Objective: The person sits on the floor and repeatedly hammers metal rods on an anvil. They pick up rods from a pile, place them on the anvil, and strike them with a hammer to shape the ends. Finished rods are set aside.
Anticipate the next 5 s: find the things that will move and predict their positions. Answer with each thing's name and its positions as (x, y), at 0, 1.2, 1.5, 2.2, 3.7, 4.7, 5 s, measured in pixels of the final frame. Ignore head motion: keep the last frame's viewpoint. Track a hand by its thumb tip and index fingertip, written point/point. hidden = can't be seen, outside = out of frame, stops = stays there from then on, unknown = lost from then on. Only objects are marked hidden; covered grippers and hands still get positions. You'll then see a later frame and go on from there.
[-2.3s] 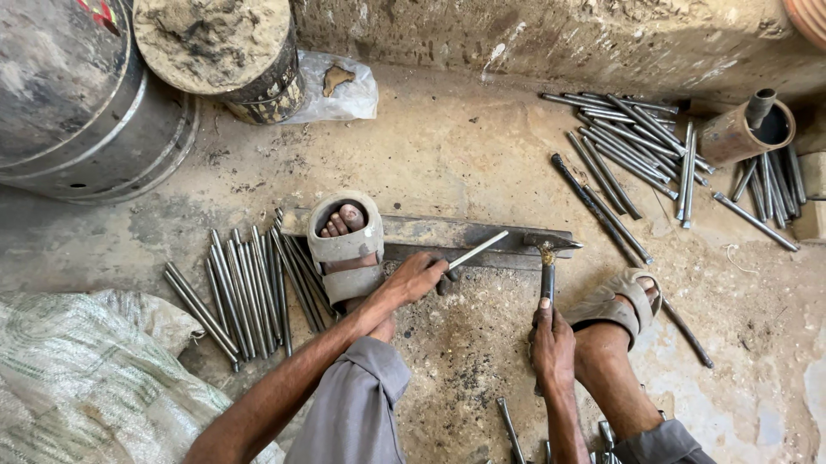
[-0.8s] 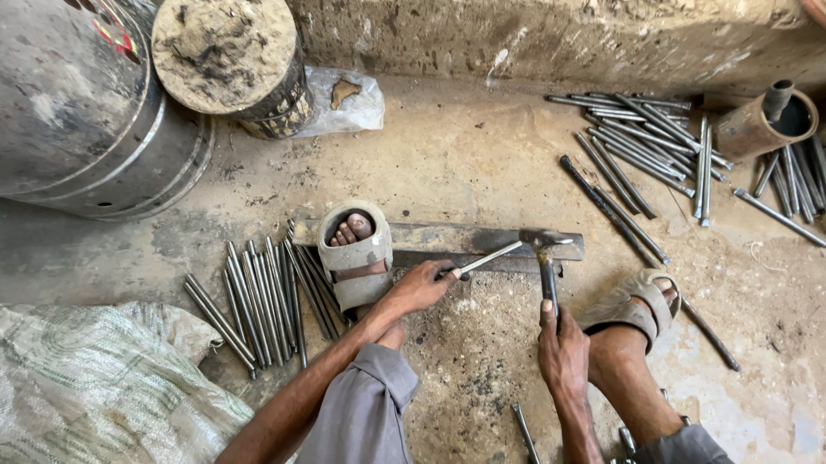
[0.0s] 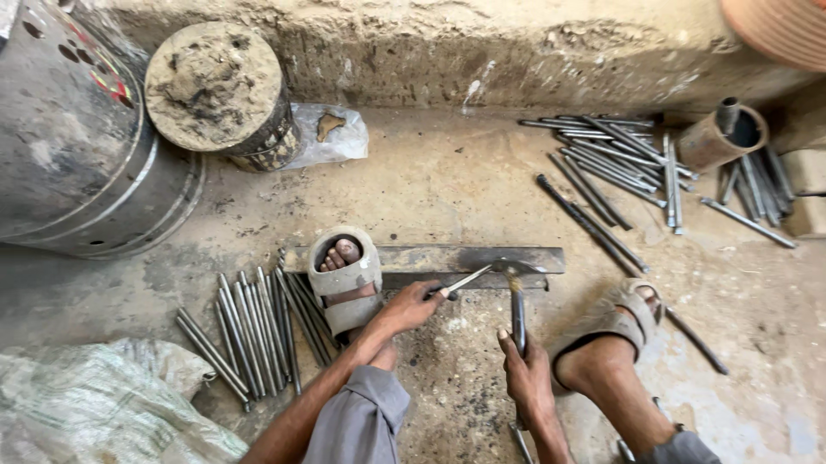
hammer with dark handle: (518, 313) (512, 303) (512, 301) (513, 298) (512, 301) (571, 260) (619, 227)
steel rod with flattened tip: (461, 282) (466, 276) (465, 275) (462, 293) (468, 243) (468, 277) (466, 276)
left hand: (448, 292)/(444, 284) (442, 293)/(438, 286) (444, 290)/(438, 281) (445, 303)/(441, 284) (443, 256)/(437, 243) (454, 291)/(443, 274) (452, 286)/(443, 271)
right hand: (499, 327)/(505, 344) (499, 319)/(495, 337) (503, 318)/(499, 334) (500, 314)/(500, 331) (496, 319)/(503, 331) (579, 267)/(595, 294) (642, 255)/(661, 264)

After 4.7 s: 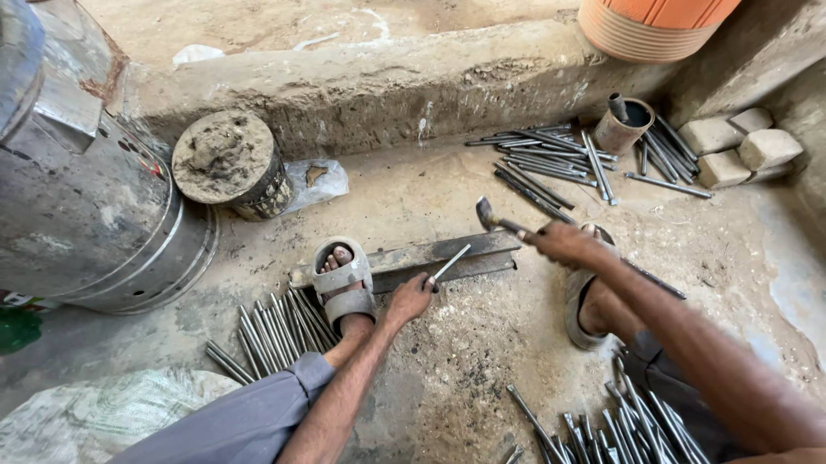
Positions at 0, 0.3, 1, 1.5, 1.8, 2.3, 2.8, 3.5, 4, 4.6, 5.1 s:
hammer with dark handle: (519, 231) (538, 192) (507, 261) (504, 264) (511, 268) (533, 243) (532, 244) (519, 259) (516, 265) (527, 264) (512, 279)
steel rod with flattened tip: (445, 267) (445, 268) (448, 279) (448, 279) (453, 277) (453, 280) (455, 279) (454, 280) (454, 281) (451, 278) (455, 285)
left hand: (435, 278)/(426, 270) (434, 277)/(426, 269) (436, 298)/(438, 304) (436, 300)/(440, 302) (438, 299)/(446, 307) (442, 298)/(450, 307) (443, 299)/(451, 309) (443, 297)/(449, 304) (441, 300)/(447, 305) (446, 290)/(436, 281) (441, 299)/(436, 292)
right hand: (525, 234)/(544, 254) (556, 205)/(578, 213) (521, 270)/(523, 268) (519, 276)/(521, 276) (525, 281)/(525, 287) (550, 262)/(541, 269) (549, 261)/(545, 267) (522, 271)/(521, 272) (529, 270)/(530, 271) (541, 277)/(546, 271) (528, 292)/(533, 299)

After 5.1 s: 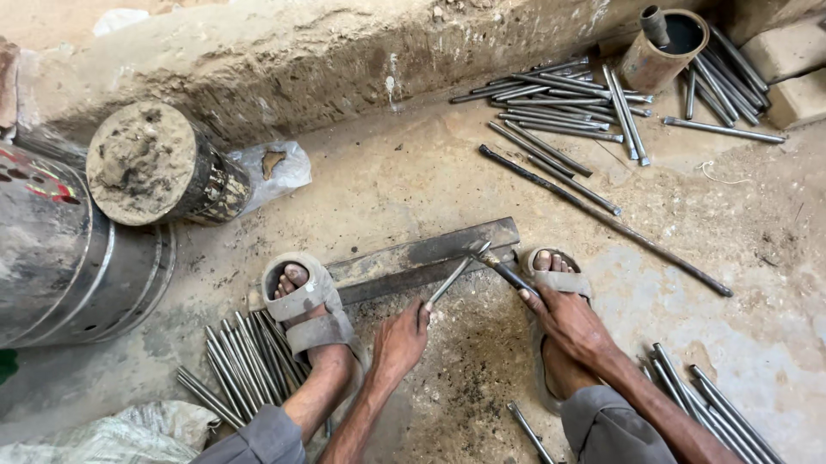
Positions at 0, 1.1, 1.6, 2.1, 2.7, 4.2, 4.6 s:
hammer with dark handle: (511, 277) (529, 232) (555, 227) (547, 234) (497, 258) (529, 224) (499, 230)
right hand: (530, 296)/(538, 300) (539, 262)/(531, 274) (562, 255)/(544, 260) (563, 268)/(550, 275) (511, 266)/(520, 266) (543, 256)/(532, 268) (525, 252)/(526, 264)

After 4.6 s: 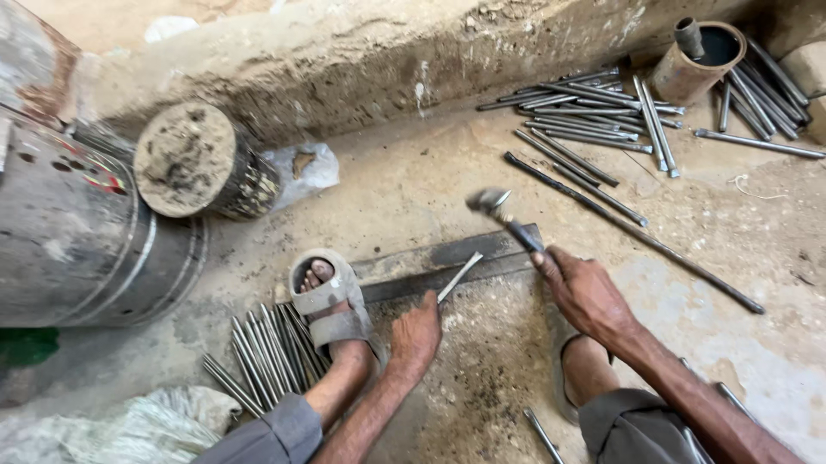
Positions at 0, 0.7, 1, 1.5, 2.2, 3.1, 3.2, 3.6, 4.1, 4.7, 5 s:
hammer with dark handle: (523, 236) (536, 243) (544, 269) (508, 262) (518, 251) (511, 253) (515, 249) (516, 257) (512, 260) (536, 236) (509, 256)
left hand: (430, 308)/(429, 306) (433, 301)/(424, 304) (432, 298)/(421, 300) (437, 299)/(425, 302) (432, 302)/(424, 300) (437, 297)/(430, 298) stops
right hand: (549, 258)/(549, 271) (552, 266)/(553, 285) (561, 290)/(561, 306) (521, 276)/(534, 294) (536, 271)/(543, 271) (529, 270)/(542, 283) (533, 271)/(539, 280) (528, 274)/(538, 301) (530, 278)/(538, 289) (551, 263)/(543, 278) (524, 273)/(545, 288)

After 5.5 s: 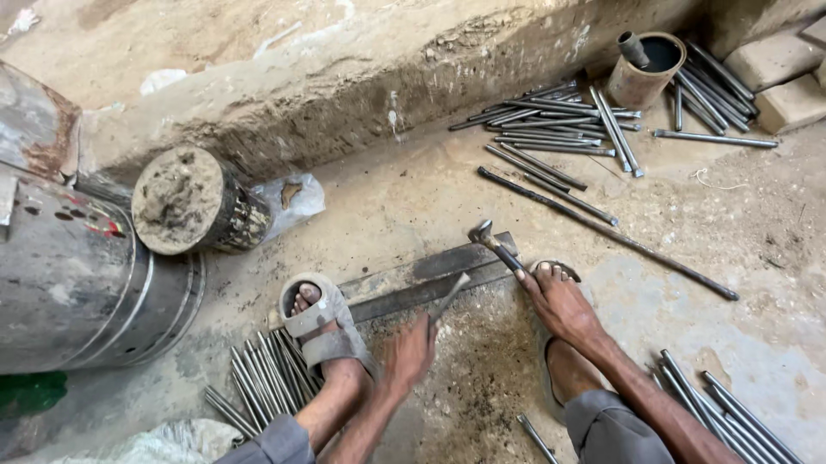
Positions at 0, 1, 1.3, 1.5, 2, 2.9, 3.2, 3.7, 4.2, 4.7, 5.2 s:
hammer with dark handle: (508, 259) (519, 273) (521, 272) (521, 271) (521, 269) (533, 265) (538, 265) stops
steel rod with flattened tip: (443, 304) (465, 366) (470, 347) (494, 393) hidden hidden hidden hidden hidden hidden hidden
left hand: (434, 327)/(430, 326) (468, 372)/(465, 373) (468, 367)/(468, 369) (399, 361)/(384, 375) (375, 369)/(361, 377) (354, 293)/(349, 280) (246, 403)/(234, 397) (322, 357)/(293, 356) (323, 359)/(277, 351) (317, 357)/(274, 335) (273, 377)/(263, 371)
right hand: (522, 275)/(536, 284) (530, 289)/(541, 295) (532, 287)/(543, 302) (533, 288)/(544, 303) (534, 287)/(545, 303) (544, 283)/(556, 292) (548, 282)/(558, 287) (555, 282)/(564, 284) (552, 282)/(559, 297) (552, 281)/(552, 280) (554, 279)/(550, 279)

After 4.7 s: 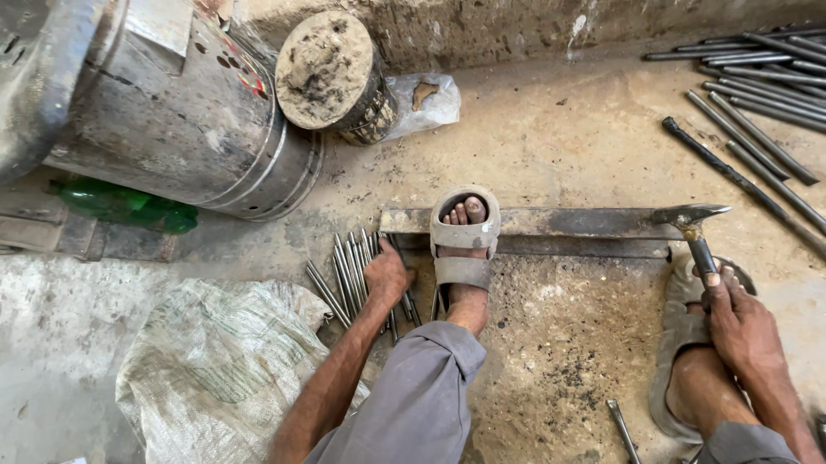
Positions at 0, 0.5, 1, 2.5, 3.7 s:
plain steel rod: hidden (364, 267) (411, 208) (534, 298) (562, 226)
left hand: (412, 269)/(377, 235) (372, 275)/(361, 266) (422, 233)/(437, 213) (536, 307)/(585, 296) (567, 232)/(577, 227)
right hand: (711, 280)/(705, 277) (716, 280)/(704, 276) (714, 278)/(703, 273) (703, 275)/(688, 299) (715, 278)/(699, 279)

